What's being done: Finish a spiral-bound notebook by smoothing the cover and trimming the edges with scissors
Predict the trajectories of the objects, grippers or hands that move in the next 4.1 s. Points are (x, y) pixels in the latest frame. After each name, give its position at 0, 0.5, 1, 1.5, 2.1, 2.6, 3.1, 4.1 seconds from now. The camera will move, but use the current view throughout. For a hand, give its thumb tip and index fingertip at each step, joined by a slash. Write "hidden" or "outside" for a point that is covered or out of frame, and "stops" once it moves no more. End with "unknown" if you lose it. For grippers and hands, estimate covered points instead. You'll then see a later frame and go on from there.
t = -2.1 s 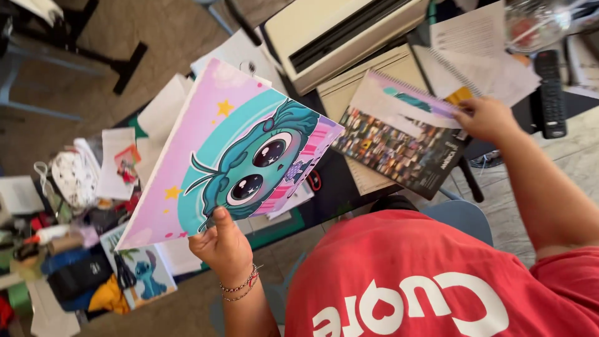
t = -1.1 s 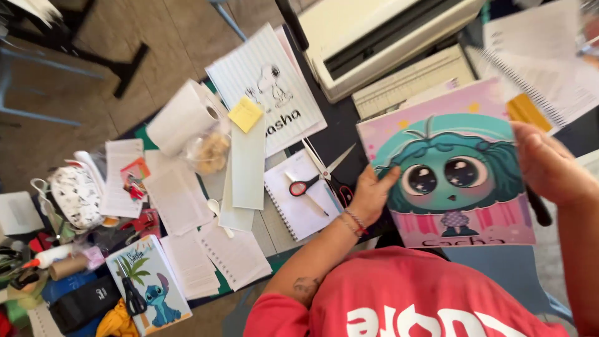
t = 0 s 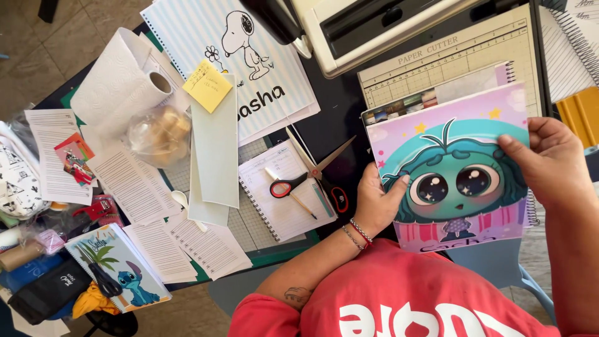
pink cover sticker with teal cartoon girl: (449, 171) (461, 168) (454, 163) (454, 170) (456, 164) (455, 161) (446, 154) (440, 143)
left hand: (405, 176)/(394, 165) (397, 168)/(393, 165) (390, 164)/(383, 161) (382, 168)/(378, 162) (390, 161)/(389, 169) (396, 165)/(391, 162) (387, 150)/(382, 160) (379, 146)/(375, 163)
right hand: (503, 138)/(515, 128) (518, 130)/(529, 128) (506, 124)/(534, 117) (517, 139)/(540, 133) (519, 127)/(530, 123) (512, 124)/(525, 119) (507, 112)/(510, 118) unknown

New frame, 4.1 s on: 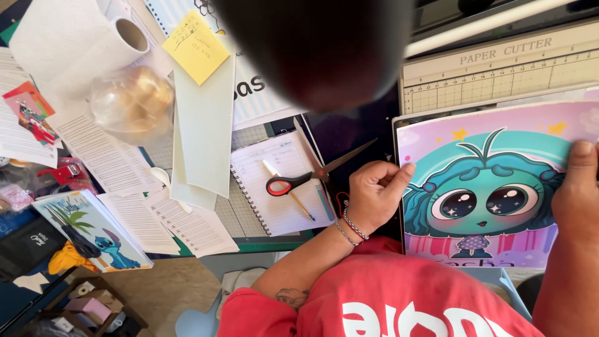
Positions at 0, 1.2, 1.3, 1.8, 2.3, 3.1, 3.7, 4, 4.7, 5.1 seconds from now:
pink cover sticker with teal cartoon girl: (491, 183) (478, 186) (476, 185) (478, 185) (479, 185) (480, 186) (483, 179) stops
left hand: (411, 167)/(400, 186) (403, 163)/(387, 185) (402, 163)/(386, 185) (405, 162)/(396, 176) (405, 161)/(388, 184) stops

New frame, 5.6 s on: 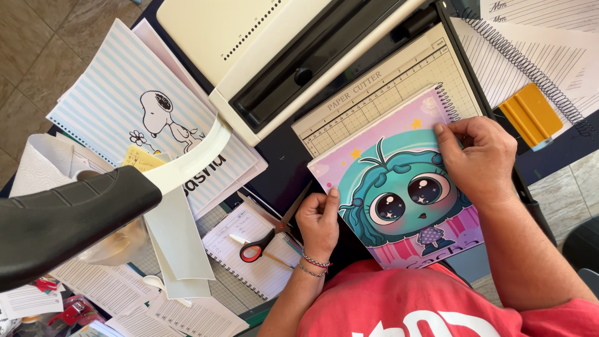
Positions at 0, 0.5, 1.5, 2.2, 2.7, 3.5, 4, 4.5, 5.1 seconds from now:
pink cover sticker with teal cartoon girl: (402, 182) (400, 182) (406, 181) (406, 180) (401, 183) (405, 188) (421, 206) (418, 257) (416, 230)
white sticker backing paper: hidden hidden hidden hidden hidden hidden hidden (413, 269) (405, 228)
left hand: (335, 191)/(333, 213) (333, 190)/(334, 207) (333, 188)/(333, 206) (333, 185)/(332, 207) (335, 186)/(334, 203) (336, 187)/(338, 203) (320, 198)/(338, 197) (352, 198)/(349, 181) (383, 245)/(376, 223)
right hand: (441, 124)/(449, 133) (440, 122)/(449, 129) (444, 112)/(452, 116) (444, 107)/(453, 111) (438, 113)/(454, 118) (450, 140)/(474, 133) (519, 253)/(503, 253) (592, 246)/(567, 249) (566, 224)/(543, 228)

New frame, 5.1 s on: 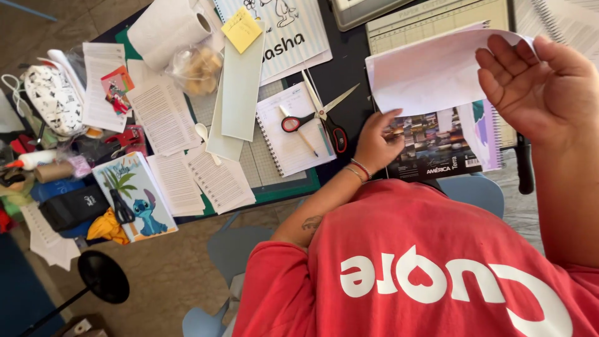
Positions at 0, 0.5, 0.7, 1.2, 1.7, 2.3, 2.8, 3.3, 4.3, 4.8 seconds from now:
pink cover sticker with teal cartoon girl: (440, 56) (432, 59) (430, 63) (428, 73) (424, 98) (429, 97) (428, 115) (429, 114) (431, 106) (433, 108)
white sticker backing paper: (426, 89) (435, 92) (437, 93) (437, 110) (446, 150) (445, 166) (451, 177) (455, 204) (449, 201) (442, 200)
left hand: (398, 133)/(400, 110) (411, 104)/(423, 104) (420, 107)/(426, 103) (424, 136)/(431, 135) (428, 169)/(432, 171) (431, 194)/(429, 200) (434, 211)/(437, 221) (438, 233)/(441, 239) (395, 159)/(386, 147) (384, 151)/(381, 143)
right hand: (535, 44)/(521, 50) (536, 41)/(526, 49) (537, 48)/(524, 54) (527, 87)/(533, 66) (525, 123)/(513, 112) (508, 121)/(504, 108) (493, 143)/(491, 134) (488, 158)/(486, 143) (486, 156)/(488, 145) (479, 156)/(480, 143)

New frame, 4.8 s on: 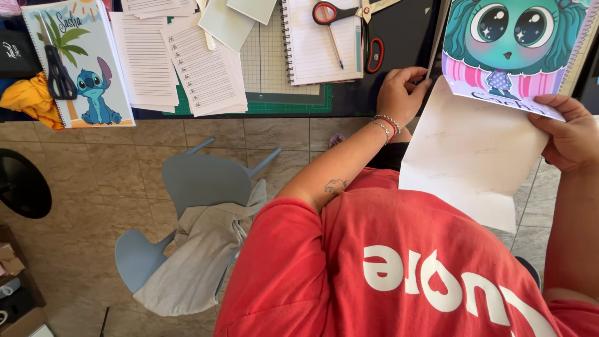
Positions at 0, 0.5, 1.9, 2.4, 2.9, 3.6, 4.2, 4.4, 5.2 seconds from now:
white sticker backing paper: (471, 154) (469, 157) (480, 160) (482, 162) (481, 165) (462, 170) (346, 107) (276, 14) outside
left hand: (429, 82)/(426, 72) (431, 98)/(431, 85) (426, 114)/(424, 104) (424, 124)/(421, 114) (421, 130)/(418, 121) (410, 152)/(408, 144) (308, 80)/(304, 57) outside outside
right hand: (529, 113)/(538, 98) (525, 117)/(530, 97) (519, 124)/(521, 99) (519, 129)/(520, 98) (516, 135)/(520, 102) (499, 161)/(501, 128) (441, 168)/(437, 136) (456, 143)/(447, 129) outside

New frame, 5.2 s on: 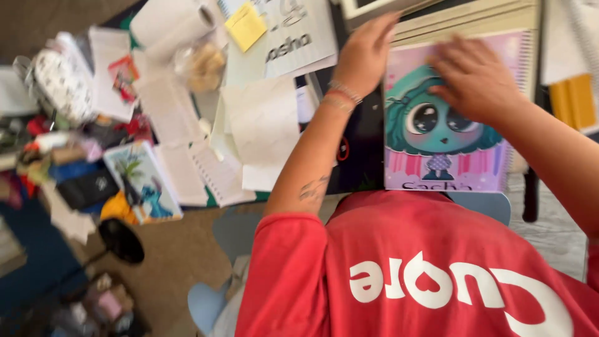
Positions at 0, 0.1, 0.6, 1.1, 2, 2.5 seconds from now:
yellow plastic squeegee: (573, 103) (573, 103) (573, 103) (574, 92) (500, 43) (461, 164)
left hand: (389, 39)/(396, 21) (341, 73)/(342, 58) (369, 133)/(368, 113) (462, 86)/(487, 51) (486, 46)/(510, 17) (484, 70)/(476, 72)
right hand: (431, 92)/(429, 60) (432, 89)/(437, 61) (566, 102)/outside (549, 108)/outside (484, 71)/(483, 66) (476, 173)/(463, 153)

